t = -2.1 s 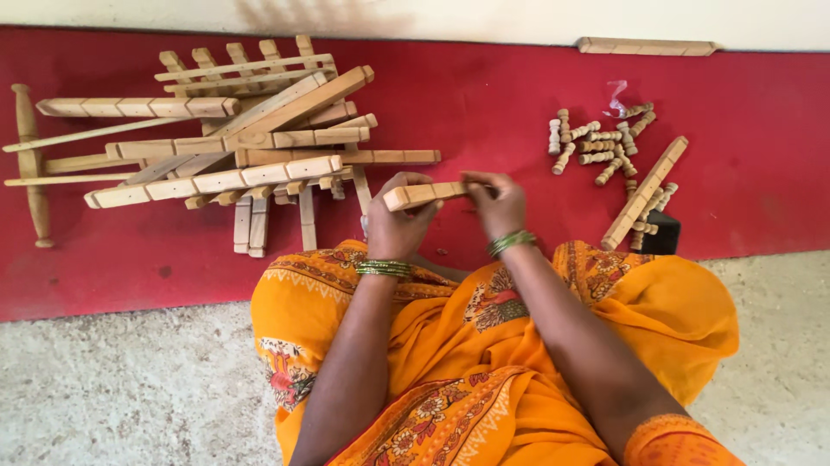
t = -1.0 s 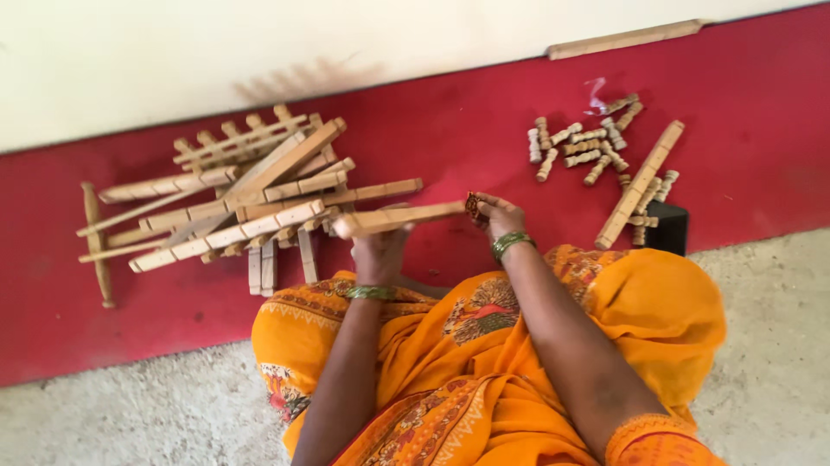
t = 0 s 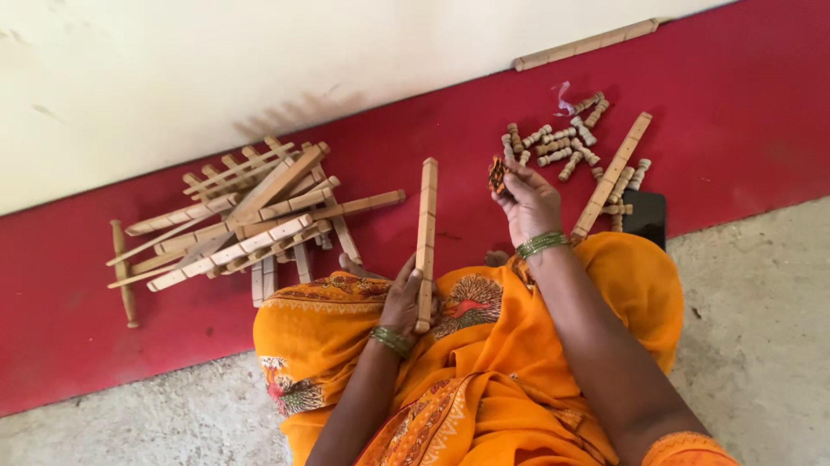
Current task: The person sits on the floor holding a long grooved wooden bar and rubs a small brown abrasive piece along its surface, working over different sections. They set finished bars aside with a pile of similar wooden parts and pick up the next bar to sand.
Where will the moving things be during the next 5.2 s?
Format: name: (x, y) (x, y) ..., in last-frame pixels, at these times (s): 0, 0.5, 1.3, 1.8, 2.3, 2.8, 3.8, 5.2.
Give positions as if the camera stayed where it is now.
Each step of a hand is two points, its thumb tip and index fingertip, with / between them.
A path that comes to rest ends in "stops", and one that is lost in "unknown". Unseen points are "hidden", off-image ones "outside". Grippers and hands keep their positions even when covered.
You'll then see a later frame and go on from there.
long grooved wooden bar: (427, 243) (422, 223) (435, 229) (441, 231) (436, 227) (444, 230) (368, 182) (403, 202)
small brown abrasive piece: (498, 176) (462, 184) (427, 191) (426, 189) (432, 271) (421, 165) (453, 213) (403, 181)
left hand: (419, 264)/(421, 246) (411, 240)/(429, 237) (425, 252)/(444, 245) (432, 253)/(448, 246) (427, 250)/(444, 241) (434, 255)/(448, 247) (421, 225)/(397, 205) (432, 186)/(425, 186)
right hand: (506, 173)/(507, 167) (432, 248)/(427, 247) (423, 188)/(422, 192) (425, 187)/(421, 187) (437, 276)/(434, 278) (420, 162)/(413, 163) (461, 209)/(459, 203) (411, 179)/(405, 179)

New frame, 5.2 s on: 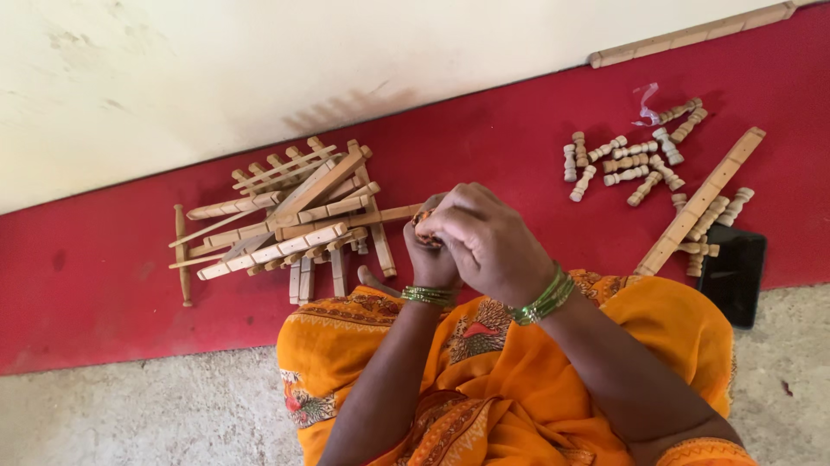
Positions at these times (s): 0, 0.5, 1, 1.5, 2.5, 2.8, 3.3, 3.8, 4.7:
long grooved wooden bar: (434, 233) (439, 236) (440, 232) (415, 257) (413, 268) (351, 260) (444, 241) (501, 257) (483, 245)
small brown abrasive piece: (425, 230) (435, 237) (427, 231) (458, 206) (420, 235) (489, 177) (563, 136) (605, 110) (507, 171)
left hand: (468, 218)/(460, 217) (476, 219)/(472, 219) (466, 208)/(461, 198) (418, 210)/(416, 204) (380, 247)/(403, 212) (206, 296)/(256, 245) (294, 301)/(358, 239) (448, 324)/(471, 307) (451, 312)/(467, 287)
right hand: (435, 228)/(428, 228) (440, 224)/(431, 222) (435, 241)/(428, 242) (471, 197)/(469, 188) (424, 243)/(418, 233) (483, 179)/(487, 168) (575, 142)/(580, 129) (614, 114)/(629, 97) (506, 191)/(506, 191)

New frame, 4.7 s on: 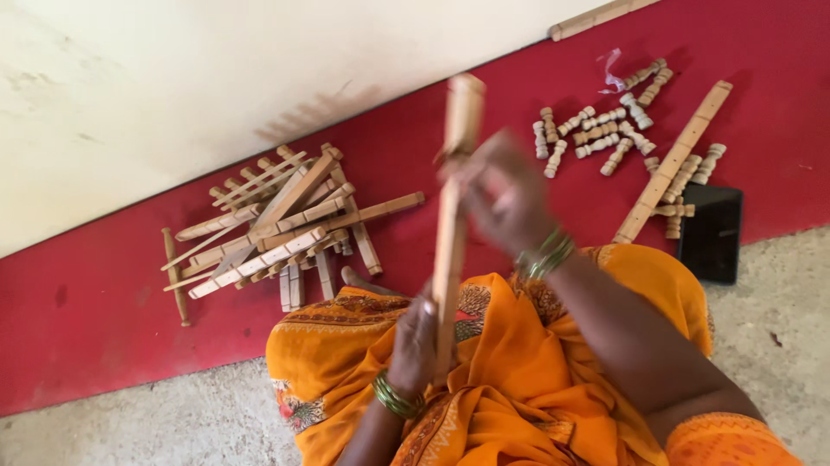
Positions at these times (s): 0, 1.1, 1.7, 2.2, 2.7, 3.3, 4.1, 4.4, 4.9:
long grooved wooden bar: (451, 233) (445, 242) (414, 205) (422, 217) (399, 210) (395, 188) (458, 242) (354, 197) (445, 219)
small brown abrasive piece: (453, 158) (454, 159) (418, 218) (410, 217) (390, 260) (405, 236) (454, 151) (372, 304) (484, 140)
left hand: (425, 303)/(442, 277) (417, 309)/(440, 291) (408, 288)/(417, 270) (403, 299)/(417, 276) (381, 296)/(402, 275) (404, 277)/(404, 258) (432, 318)/(438, 291) (358, 269)/(384, 270) (424, 304)/(445, 300)
right hand: (455, 177)/(455, 177) (455, 177)/(455, 178) (426, 216)/(424, 214) (407, 238)/(408, 233) (392, 287)/(393, 278) (414, 246)/(414, 242) (460, 157)/(456, 163) (373, 324)/(371, 325) (495, 137)/(491, 132)

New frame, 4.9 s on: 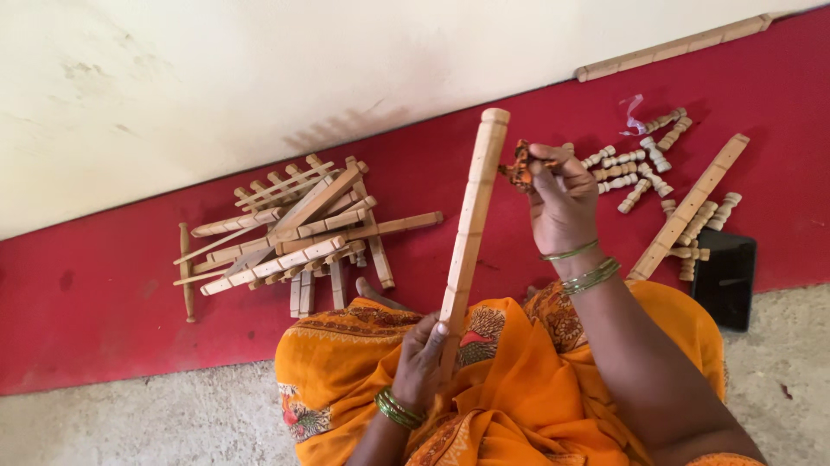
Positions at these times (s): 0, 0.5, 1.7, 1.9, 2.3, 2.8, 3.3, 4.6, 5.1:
long grooved wooden bar: (468, 239) (387, 223) (424, 233) (446, 247) (419, 225) (441, 239) (415, 200) (279, 205) (286, 225)
small brown abrasive piece: (520, 167) (398, 330) (414, 280) (509, 181) (459, 224) (434, 245) (402, 315) hidden hidden
long grooved wooden bar: (689, 207) (689, 207) (689, 207) (689, 207) (689, 207) (689, 207) (689, 207) (689, 207) (661, 205)
left hand: (441, 320)/(462, 319) (385, 292)/(407, 302) (402, 310)/(425, 308) (421, 332)/(431, 304) (410, 309)/(423, 299) (403, 319)/(422, 336) (394, 294)/(414, 304) (300, 223)/(307, 220) (315, 216)/(316, 217)
right hand: (531, 165)/(527, 160) (395, 348)/(391, 348) (423, 301)/(422, 297) (519, 175)/(515, 180) (469, 224)/(461, 218) (445, 261)/(445, 262) (399, 323)/(401, 322) (697, 146)/(709, 151) (651, 214)/(679, 223)

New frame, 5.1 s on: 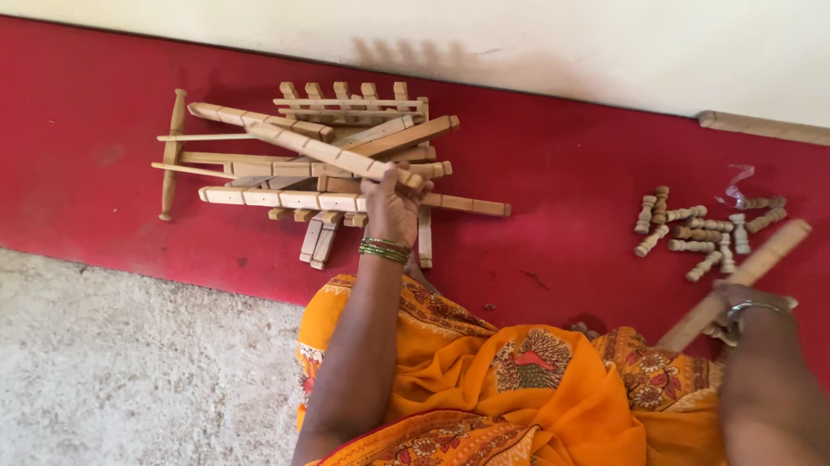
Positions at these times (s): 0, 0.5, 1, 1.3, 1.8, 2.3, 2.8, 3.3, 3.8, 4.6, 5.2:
long grooved wooden bar: (337, 155) (347, 135) stops
small brown abrasive piece: hidden hidden hidden (638, 216) (592, 238) (554, 243) (544, 242) (520, 240) (511, 237) (535, 239) (561, 242)
long grooved wooden bar: (733, 287) (714, 276) (706, 261) (637, 190) (521, 227) (531, 248) (532, 253) (519, 238) (508, 234) (511, 223) (513, 226)
left hand: (393, 165)/(392, 167) (443, 173)/(458, 174) (454, 180)/(468, 173) (493, 224)/(494, 181) (501, 240)/(500, 222) (515, 262)/(517, 240) (535, 273)/(526, 224) (512, 244)/(508, 230) (507, 234)/(500, 228) (446, 199)/(476, 202) (446, 195)/(480, 197)
right hand: (712, 289)/(732, 307) (682, 266)/(738, 277) (702, 252)/(705, 272) (634, 208)/(645, 208) (605, 196)/(592, 206) (565, 234)/(564, 229) (548, 232)/(561, 208) (521, 237)/(526, 223) (514, 244)/(507, 221) (534, 251)/(533, 228) (557, 236)/(555, 235)

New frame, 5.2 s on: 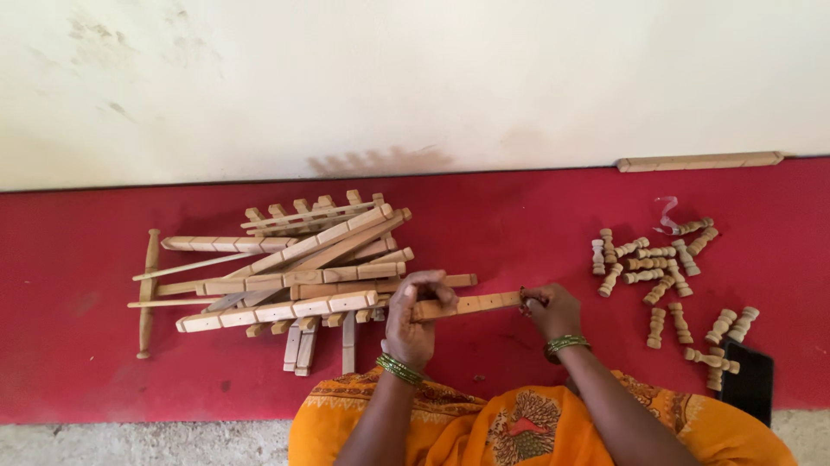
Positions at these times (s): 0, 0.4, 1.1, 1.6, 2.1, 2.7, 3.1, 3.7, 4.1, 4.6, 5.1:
small brown abrasive piece: (529, 300) (424, 294) (463, 300) (505, 292) (523, 289) (521, 291) (506, 293) (540, 293) (524, 291) (529, 289) (519, 294)
left hand: (406, 286)/(437, 282) (407, 290)/(429, 267) (409, 290)/(428, 261) (401, 289)/(418, 264) (394, 286)/(423, 270) (398, 286)/(426, 269) (398, 285)/(427, 269) (402, 288)/(431, 271) (404, 287)/(430, 272) (402, 288)/(431, 272) (405, 289)/(429, 264)
right hand: (524, 295)/(522, 294) (433, 310)/(427, 306) (467, 299)/(459, 299) (505, 294)/(501, 293) (525, 305)/(522, 286) (523, 296)/(512, 283) (514, 293)/(505, 290) (535, 288)/(531, 285) (522, 289)/(522, 288) (529, 290)/(529, 288) (515, 290)/(513, 288)

